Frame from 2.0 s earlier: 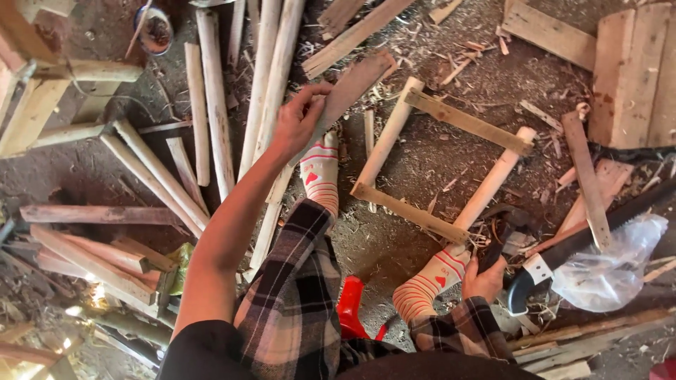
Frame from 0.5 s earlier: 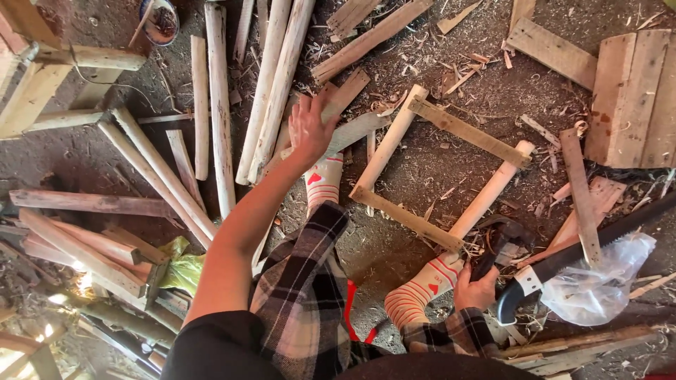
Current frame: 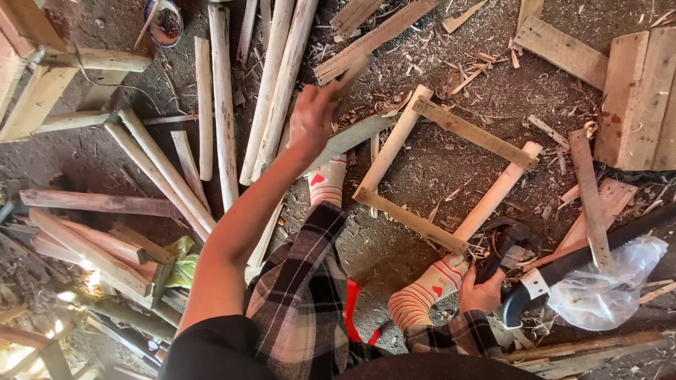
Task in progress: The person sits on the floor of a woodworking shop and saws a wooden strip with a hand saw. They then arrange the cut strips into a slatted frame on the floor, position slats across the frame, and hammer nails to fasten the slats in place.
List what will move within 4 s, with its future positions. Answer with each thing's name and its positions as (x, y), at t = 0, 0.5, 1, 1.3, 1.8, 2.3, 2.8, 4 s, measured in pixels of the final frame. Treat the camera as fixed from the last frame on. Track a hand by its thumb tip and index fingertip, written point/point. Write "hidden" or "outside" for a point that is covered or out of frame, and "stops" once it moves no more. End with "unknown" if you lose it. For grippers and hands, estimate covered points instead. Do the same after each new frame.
pale wooden slat with nail holes: (340, 87) (423, 146) (462, 136) (464, 133) (468, 136) stops
claw hammer with a dark handle: (493, 259) (491, 257) (492, 251) (494, 249) stops
left hand: (334, 101)/(340, 91) (429, 144)/(444, 144) (474, 140)/(489, 138) (474, 138)/(490, 135) (479, 135)/(493, 136) (481, 140)/(490, 140) (481, 141)/(489, 140) (484, 144)/(483, 143)
right hand: (474, 266)/(490, 269) (472, 264)/(488, 265) (474, 259)/(491, 258) stops

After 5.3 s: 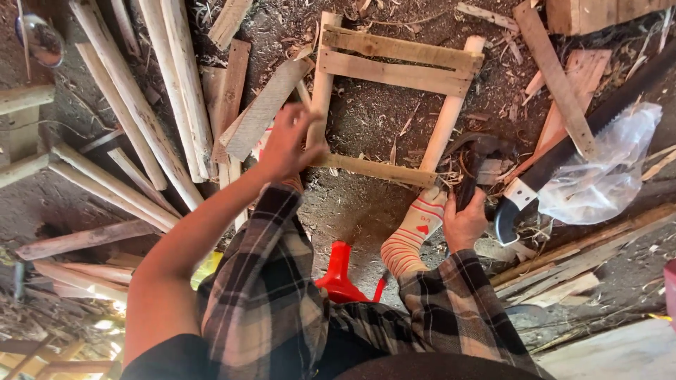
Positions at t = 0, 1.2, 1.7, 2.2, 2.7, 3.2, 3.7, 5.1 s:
gray-brown wooden slat with a tapered end: (268, 109) (280, 93) (282, 90) (291, 118) (392, 122) (382, 108) (388, 102) (391, 104)
left hand: (330, 146)/(323, 114) (278, 114)/(258, 88) (269, 109)/(262, 104) (287, 119)/(297, 123) (396, 114)/(418, 101) (394, 116)/(409, 95) (397, 115)/(411, 88) (395, 118)/(410, 89)

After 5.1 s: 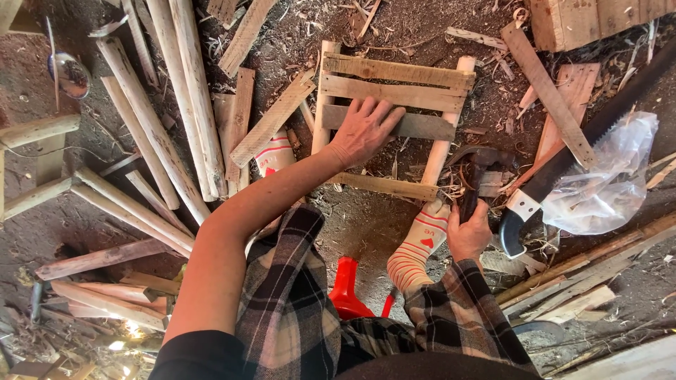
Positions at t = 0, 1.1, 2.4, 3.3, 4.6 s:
gray-brown wooden slat with a tapered end: (389, 122) (387, 147) (384, 122) stops
left hand: (391, 137)/(401, 108) (378, 147)/(391, 145) (389, 132)/(414, 122) (389, 129)/(409, 121) (385, 126)/(399, 111)

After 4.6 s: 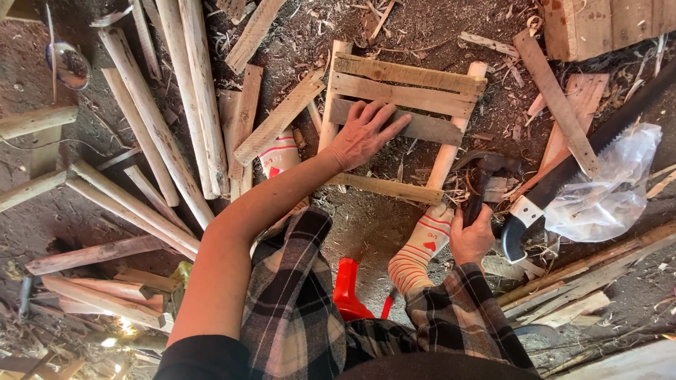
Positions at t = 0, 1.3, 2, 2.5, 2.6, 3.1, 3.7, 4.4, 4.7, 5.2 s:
light tan wooden slat: (280, 117) (280, 117) (280, 117) (280, 117) (280, 117) (280, 117) (286, 105) (392, 162) (395, 154) (396, 146)
claw hammer with a dark handle: (474, 198) (474, 198) (476, 197) (478, 198) (478, 198) (478, 198) (485, 196) (497, 167) stops
left hand: (395, 128)/(410, 114) (409, 133)/(408, 94) (350, 95)/(354, 76) (332, 95)/(333, 79) (333, 94)/(334, 79) (316, 96)/(317, 81) (291, 122)/(277, 104) (390, 166)/(402, 150) (353, 141)/(352, 120) (336, 135)/(331, 124)
right hand: (457, 211)/(476, 205) (456, 211)/(474, 205) (460, 210)/(477, 206) (458, 211)/(477, 205) (458, 211)/(477, 206) (459, 211)/(478, 207) (467, 211)/(483, 207) (461, 171)/(457, 170) (454, 166)/(453, 167) (456, 159)/(465, 150)

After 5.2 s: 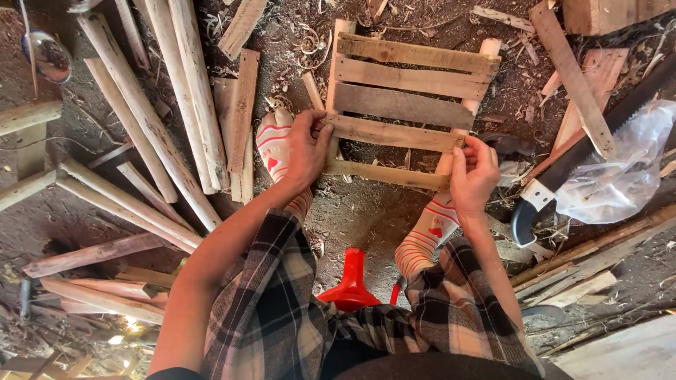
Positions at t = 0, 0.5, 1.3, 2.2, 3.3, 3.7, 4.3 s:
reddish-brown wooden slat: (243, 110) (243, 110) (243, 110) (234, 96) (410, 176) (399, 170) (396, 158)
left hand: (333, 125)/(326, 114) (336, 124)/(329, 114) (317, 121)/(306, 107) (228, 98)/(239, 89) (354, 174)/(360, 166) (340, 159)/(341, 152) (331, 145)/(328, 134)
right hand: (458, 147)/(467, 138) (461, 146)/(469, 135) (456, 152)/(464, 141) (441, 163)/(445, 154) (452, 185)/(459, 175) (459, 175)/(471, 166) (452, 167)/(465, 159)

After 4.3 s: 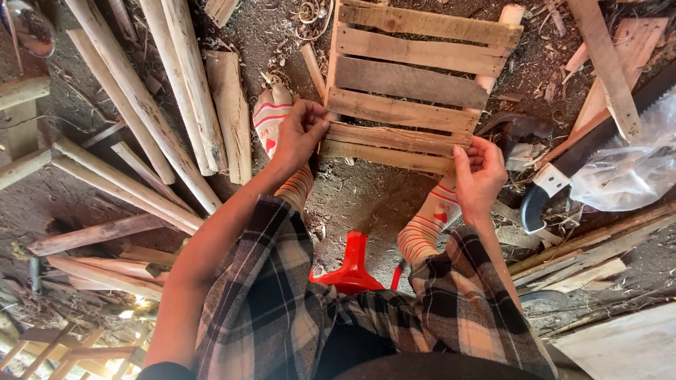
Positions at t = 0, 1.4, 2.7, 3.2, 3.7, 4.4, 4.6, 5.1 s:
left hand: (328, 123)/(324, 112) (322, 120)/(324, 103) (321, 123)/(323, 101) (322, 123)/(324, 99) (323, 137)/(321, 110) stops
right hand: (456, 147)/(471, 139) (469, 149)/(471, 141) (474, 137)/(479, 125) (464, 139)/(469, 125) (459, 159)/(466, 149) (453, 155)/(460, 152) (454, 154)/(460, 152) (458, 152)/(462, 151)

